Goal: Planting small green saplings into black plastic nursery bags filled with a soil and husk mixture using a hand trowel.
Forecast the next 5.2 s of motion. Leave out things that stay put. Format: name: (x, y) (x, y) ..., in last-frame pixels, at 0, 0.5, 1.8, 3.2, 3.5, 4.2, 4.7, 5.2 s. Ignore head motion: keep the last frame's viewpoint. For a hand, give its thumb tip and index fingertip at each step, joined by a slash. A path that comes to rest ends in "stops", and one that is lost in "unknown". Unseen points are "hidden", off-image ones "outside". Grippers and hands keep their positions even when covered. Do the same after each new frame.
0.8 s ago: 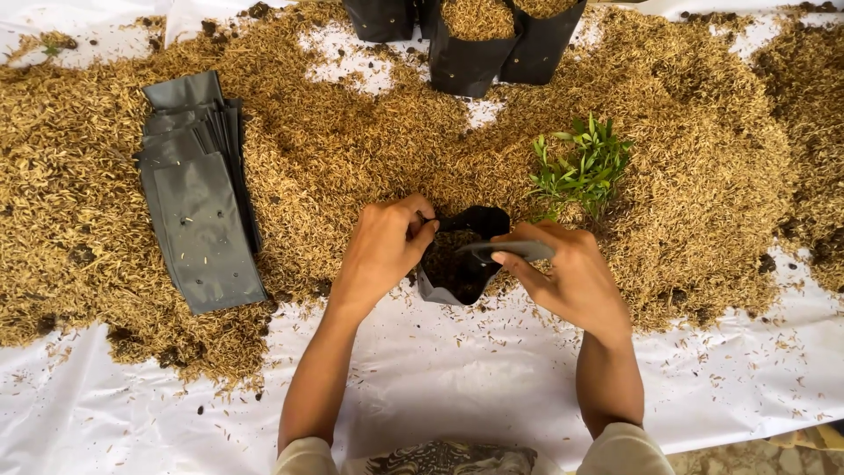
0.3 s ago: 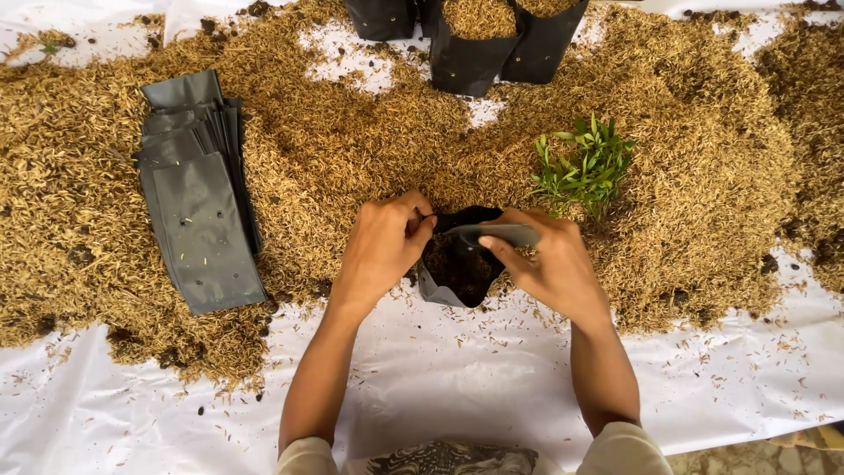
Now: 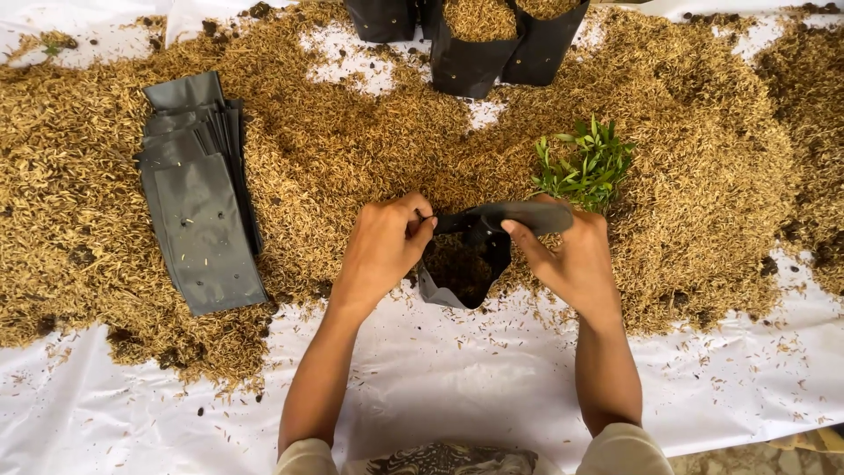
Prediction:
dark gray hand trowel: (512, 220) (484, 218) (483, 115) (525, 191) (524, 209) (550, 218) (473, 232) (501, 246)
right hand: (506, 224)/(502, 217) (478, 232)/(470, 213) (499, 108)/(499, 122) (530, 176)/(547, 182) (535, 191)/(552, 193) (532, 228)/(531, 210) (480, 242)/(470, 230) (502, 246)/(501, 241)

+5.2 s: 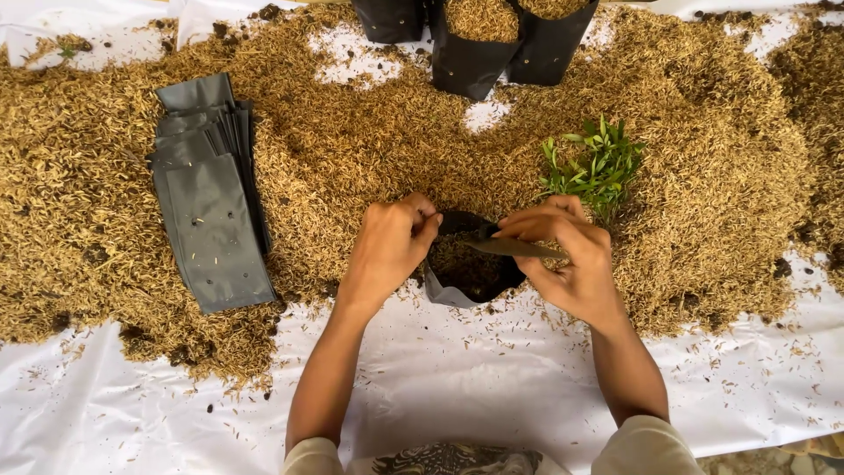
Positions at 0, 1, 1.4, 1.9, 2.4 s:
dark gray hand trowel: (508, 247) (509, 239) (533, 239) (530, 251) (532, 227)
left hand: (429, 222)/(434, 217) (427, 221)/(433, 217) (447, 284)/(452, 277) (440, 308)/(453, 296) (437, 299)/(441, 272)
right hand: (509, 247)/(508, 242) (513, 246)/(511, 242) (527, 249)/(524, 248) (525, 260)/(518, 252) (537, 234)/(533, 227)

